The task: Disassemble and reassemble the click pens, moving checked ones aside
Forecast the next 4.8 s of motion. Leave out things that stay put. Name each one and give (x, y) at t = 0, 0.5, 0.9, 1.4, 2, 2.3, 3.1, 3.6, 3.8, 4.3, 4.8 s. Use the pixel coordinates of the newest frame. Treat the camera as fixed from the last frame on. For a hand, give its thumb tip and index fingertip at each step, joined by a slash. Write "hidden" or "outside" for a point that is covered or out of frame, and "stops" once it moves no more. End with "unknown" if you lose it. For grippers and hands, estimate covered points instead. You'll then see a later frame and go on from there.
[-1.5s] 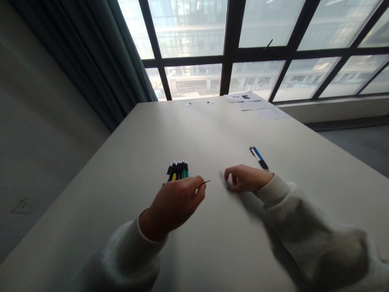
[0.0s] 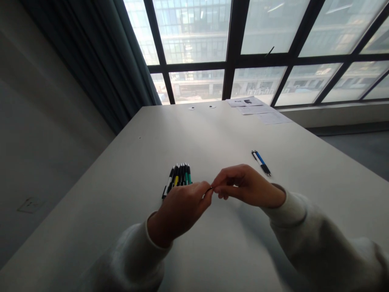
black click pen barrel: hidden hidden hidden hidden (192, 215) (196, 208) (211, 199) stops
thin ink refill: (210, 189) (217, 176) (221, 168) (217, 177) (222, 198) stops
left hand: (210, 192)/(206, 199) (209, 189)/(206, 193) (215, 197)/(208, 206) (217, 204)/(212, 209) (217, 227)/(213, 221) (207, 216)/(213, 217) (215, 221)/(221, 216) (214, 221)/(221, 213) (214, 222)/(220, 217) (215, 222)/(222, 216) (208, 211)/(214, 210)
right hand: (217, 194)/(213, 190) (232, 166)/(231, 163) (223, 167)/(223, 165) (214, 188)/(225, 199) (223, 208)/(227, 215) (227, 208)/(230, 211) (228, 210)/(233, 216) (225, 210)/(228, 211) (226, 209)/(229, 212) (225, 207)/(228, 212) (225, 208)/(230, 215)

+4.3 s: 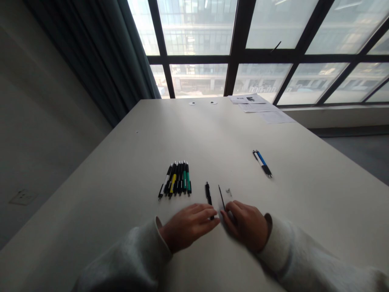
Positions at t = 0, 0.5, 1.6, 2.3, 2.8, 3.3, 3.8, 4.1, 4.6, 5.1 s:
black click pen barrel: (210, 201) (209, 204) (209, 205) (209, 205) (205, 206) (197, 208) (193, 191) (198, 192) (202, 194) (199, 193)
thin ink refill: (222, 199) (222, 199) (222, 199) (222, 199) (219, 202) (224, 220) (255, 139) (249, 146) (238, 156) (233, 161)
left hand: (213, 227)/(221, 221) (206, 215)/(213, 214) (200, 229)/(189, 235) (202, 214)/(201, 220) (209, 223)/(214, 221) (196, 212)/(203, 207) (202, 189)/(207, 183) (200, 190)/(212, 190) (204, 192)/(215, 192) (204, 186)/(214, 191)
right hand: (224, 211)/(227, 215) (224, 212)/(229, 220) (227, 213)/(241, 221) (223, 211)/(229, 215) (227, 211)/(228, 215) (239, 232)/(234, 228) (249, 155)/(247, 160) (237, 158)/(241, 159) (221, 177)/(223, 177) (220, 184)/(218, 180)

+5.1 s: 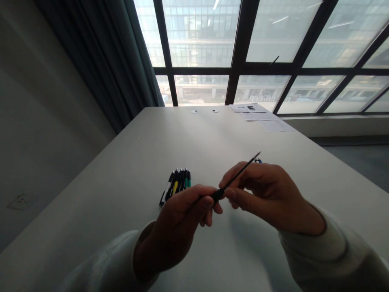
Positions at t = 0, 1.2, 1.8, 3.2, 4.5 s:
thin ink refill: (241, 172) (219, 180) (220, 180) (222, 186) (224, 188)
left hand: (211, 197)/(221, 202) (209, 191)/(218, 191) (212, 192)/(219, 192) stops
right hand: (228, 196)/(225, 191) (240, 210)/(231, 197) (238, 204)/(231, 200) (235, 176)/(234, 166) (234, 181)/(234, 172)

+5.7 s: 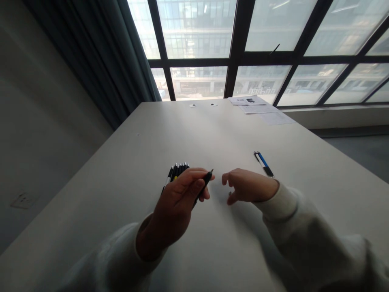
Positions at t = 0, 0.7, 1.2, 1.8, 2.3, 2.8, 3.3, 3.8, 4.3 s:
black click pen barrel: (200, 191) (193, 190) (194, 189) (192, 186) (188, 180) (182, 177) stops
silver pen tip cone: (230, 194) (220, 171) (217, 177) (214, 180) (219, 180) (214, 178) (215, 180) hidden hidden
left hand: (204, 179)/(213, 179) (199, 190)/(209, 182) (201, 191)/(210, 179) (199, 189)/(206, 179) (193, 187)/(198, 196) (190, 189)/(197, 195) (193, 190)/(201, 195) (193, 192)/(199, 198) (190, 189)/(197, 188)
right hand: (230, 204)/(224, 186) (219, 182)/(220, 169) (219, 188)/(217, 175) (215, 188)/(214, 181) (207, 190)/(221, 190) (211, 190)/(214, 180) (209, 188)/(218, 190) (207, 175)/(214, 197) (205, 174)/(217, 193)

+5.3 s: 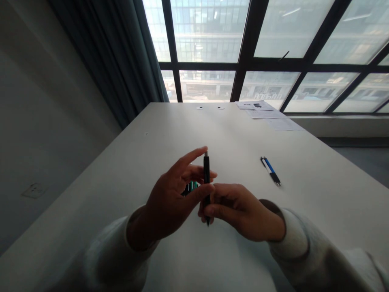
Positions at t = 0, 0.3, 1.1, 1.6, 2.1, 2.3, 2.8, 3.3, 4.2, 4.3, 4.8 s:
black click pen barrel: (207, 186) (205, 192) (209, 184) (258, 165) (266, 163) (267, 164) (269, 164) (269, 164) (266, 169) stops
green click pen: (196, 186) (196, 186) (196, 186) (196, 186) (196, 186) (196, 186) (196, 186) (196, 186) (196, 186) (196, 186) (206, 173)
left hand: (213, 187)/(205, 150) (212, 189)/(206, 158) (211, 178)/(200, 147) (236, 226)/(236, 209) (235, 227)/(239, 218) (236, 228)/(240, 221) (236, 230)/(240, 222) (237, 230)/(240, 223) (229, 258)/(217, 255) (227, 258)/(215, 257) (229, 248)/(212, 245)
right hand: (205, 212)/(205, 216) (204, 211)/(200, 218) (207, 194)/(209, 183) (257, 172)/(257, 171) (267, 170)/(266, 173) (268, 170)/(267, 173) (270, 170)/(269, 173) (271, 169)/(271, 172) (207, 200)/(209, 189) (196, 203)/(202, 187) (216, 178)/(215, 181)

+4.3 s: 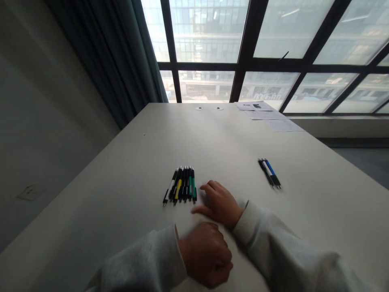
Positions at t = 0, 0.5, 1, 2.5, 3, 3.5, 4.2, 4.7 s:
green click pen: (194, 185) (205, 177) (203, 167) (208, 170) (208, 171) (209, 172) (212, 174) (213, 178)
left hand: (226, 270)/(214, 269) (229, 260)/(210, 257) (169, 168)/(167, 160) (156, 173)/(158, 173) (156, 175)/(158, 178) (154, 176)/(158, 182) (155, 175)/(161, 194) (158, 176)/(153, 204)
right hand: (194, 210)/(200, 192) (214, 183)/(214, 186) (233, 172)/(228, 170) (249, 171)/(248, 169) (251, 169)/(247, 174) (252, 167)/(247, 179) (254, 165)/(250, 185) (254, 165)/(259, 197)

